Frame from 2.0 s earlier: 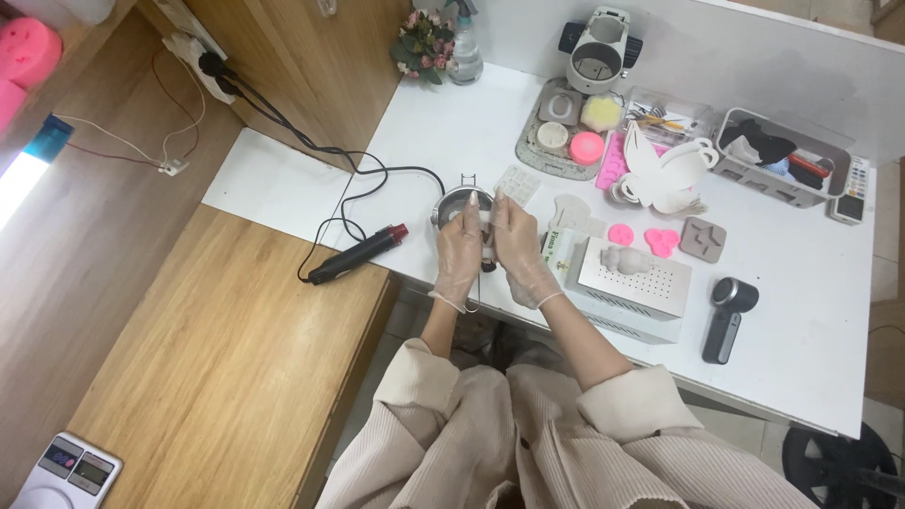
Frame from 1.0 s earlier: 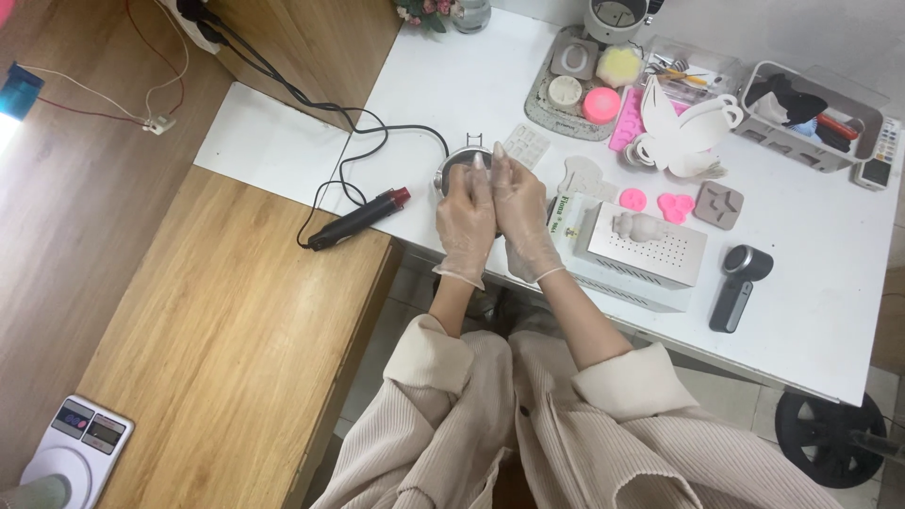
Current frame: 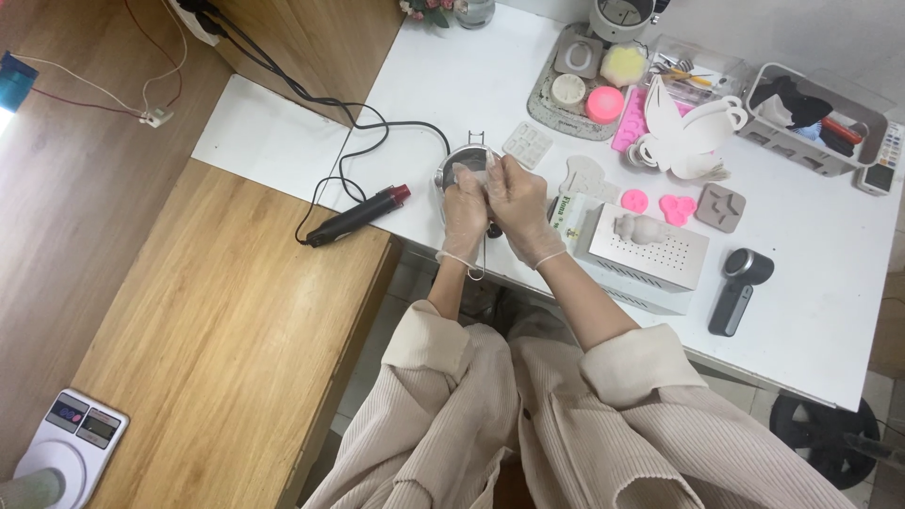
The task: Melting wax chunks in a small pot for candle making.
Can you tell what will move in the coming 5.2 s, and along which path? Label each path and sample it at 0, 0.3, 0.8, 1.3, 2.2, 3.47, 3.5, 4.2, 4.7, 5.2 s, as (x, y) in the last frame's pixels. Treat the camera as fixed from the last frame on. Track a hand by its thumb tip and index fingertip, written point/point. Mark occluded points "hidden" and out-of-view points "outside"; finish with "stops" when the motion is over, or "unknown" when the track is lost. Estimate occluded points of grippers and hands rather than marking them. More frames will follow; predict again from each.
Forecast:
white square wax frame: (482, 181) (487, 177) (487, 179) (486, 174) (479, 161) (480, 162) (479, 164) (477, 186) (481, 186) (486, 187)
left hand: (460, 162)/(487, 200) (469, 154)/(477, 174) (475, 159)/(474, 166) (472, 153)/(474, 166) (461, 134)/(468, 155) (471, 163)/(475, 160) (471, 164)/(473, 159) (461, 159)/(485, 172) (474, 142)/(475, 161) (487, 152)/(505, 154)
right hand: (490, 160)/(495, 179) (499, 144)/(492, 177) (505, 147)/(494, 180) (504, 146)/(492, 175) (498, 127)/(482, 168) (509, 126)/(490, 143) (508, 128)/(490, 146) (490, 160)/(471, 176) (499, 149)/(491, 161) (498, 139)/(498, 159)

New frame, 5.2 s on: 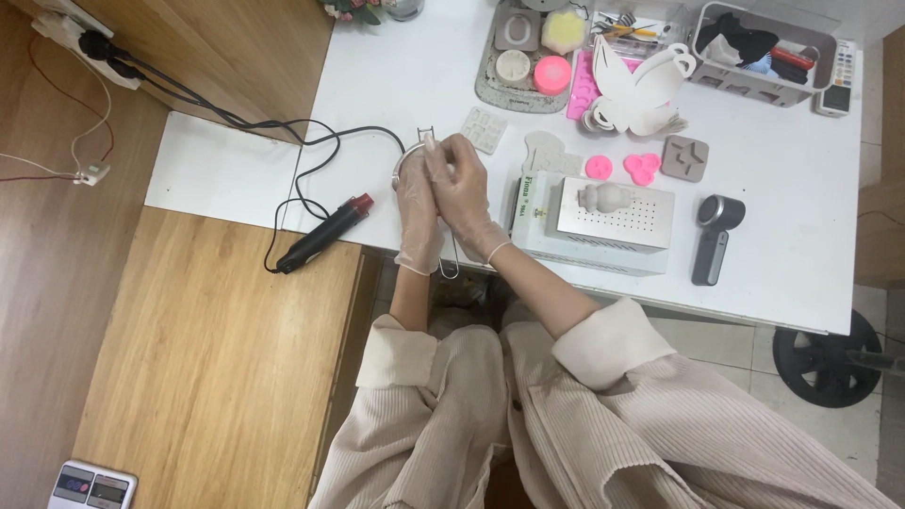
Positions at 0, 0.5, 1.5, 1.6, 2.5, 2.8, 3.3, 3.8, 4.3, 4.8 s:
white square wax frame: (435, 183) (440, 184) (496, 197) (496, 192) (441, 166) (426, 164) stops
white wax animal figurine: (605, 198) (605, 198) (605, 198) (605, 198) (605, 198) (605, 198) (605, 198) (605, 184) (517, 209) (484, 221)
left hand: (419, 155)/(441, 150) (441, 182)/(446, 165) (385, 146)/(378, 142) (386, 147)/(380, 144) (372, 164)/(367, 165) (389, 166)/(384, 169) (422, 177)/(421, 167) (433, 207)/(436, 191) (487, 192)/(508, 177) (443, 207)/(463, 195)
right hand: (427, 140)/(436, 157) (450, 140)/(438, 164) (506, 122)/(482, 154) (505, 119)/(480, 152) (447, 148)/(433, 123) (566, 153)/(560, 138) (607, 214)/(629, 173) (590, 198)/(618, 170) (518, 236)/(534, 186) (521, 214)/(522, 218)

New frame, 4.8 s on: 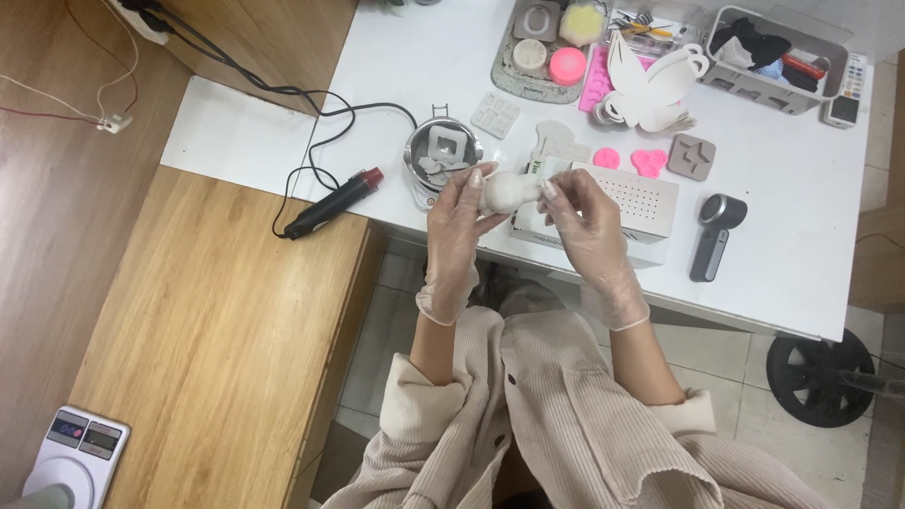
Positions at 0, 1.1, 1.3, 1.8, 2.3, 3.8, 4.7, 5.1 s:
white wax animal figurine: (509, 192) (441, 161) (437, 164) (426, 154) stops
small steel pot with wire handle: (443, 154) (443, 154) (443, 154) (443, 154) (439, 160) (437, 157) (432, 138) (433, 149)
thin brown stirring spoon: (458, 168) (458, 168) (458, 168) (458, 168) hidden (454, 161) (471, 156) (471, 156)
left hand: (471, 175)/(490, 168) (382, 228)/(407, 220) (384, 232)/(408, 222) (419, 233)/(420, 227) (465, 229)/(453, 224) (442, 222)/(421, 196) (440, 208)/(418, 181) (437, 214)/(416, 188)
right hand: (546, 189)/(546, 194) (447, 149)/(451, 156) (443, 154)/(437, 170) (474, 182)/(483, 168) (437, 172)/(438, 167) (465, 149)/(465, 157) (497, 173)/(500, 166) (526, 161)/(515, 154)

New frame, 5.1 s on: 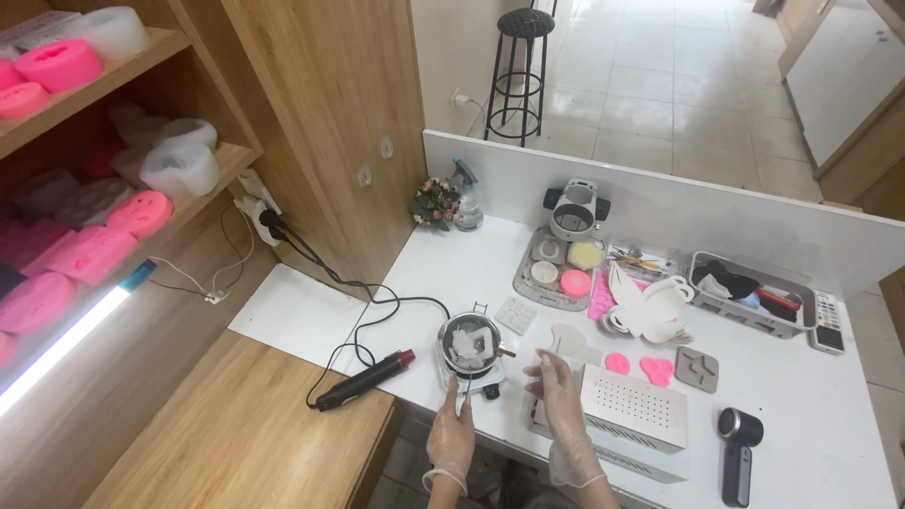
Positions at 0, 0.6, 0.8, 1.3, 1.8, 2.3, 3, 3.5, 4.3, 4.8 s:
left hand: (468, 400)/(452, 375) (466, 400)/(449, 375) (465, 399)/(448, 374) (466, 399)/(449, 374) (466, 400)/(450, 373) (467, 399)/(451, 373) (520, 401)/(493, 365) outside/(843, 328) (623, 369)/(615, 348) (626, 372)/(617, 356)
right hand: (547, 359)/(537, 353) (546, 361)/(526, 362) (552, 359)/(529, 361) (558, 358)/(536, 362) (558, 360)/(537, 365) (559, 359)/(539, 367) (615, 359)/(619, 354) (602, 369)/(612, 362) (604, 372)/(612, 364) (605, 377)/(613, 373)

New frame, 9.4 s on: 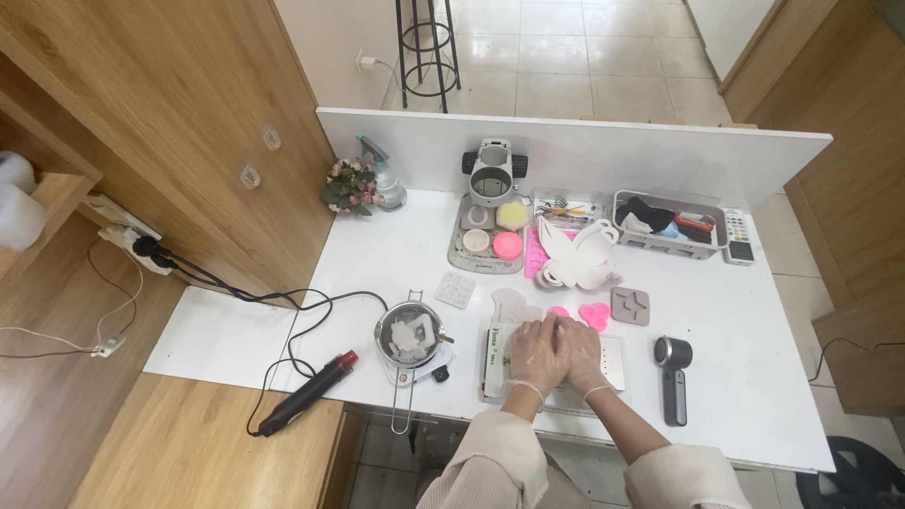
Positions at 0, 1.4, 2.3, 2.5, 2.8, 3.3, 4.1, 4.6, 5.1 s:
thin brown stirring spoon: (443, 338) (443, 338) (443, 338) (443, 338) (443, 338) (443, 338) (430, 345) (430, 335) (404, 346)
left hand: (562, 332)/(555, 318) (560, 333)/(551, 315) (561, 331)/(552, 317) (562, 334)/(552, 314) (563, 332)/(553, 317) (538, 349)/(533, 331) (413, 399)/(399, 391) (412, 408)/(383, 377) (415, 407)/(390, 375)
right hand: (549, 334)/(555, 331) (542, 338)/(553, 332) (547, 336)/(554, 332) (550, 333)/(556, 330) (552, 337)/(559, 333) (547, 319)/(554, 328) (429, 340)/(434, 336) (443, 315)/(436, 321) (413, 332)/(414, 337)

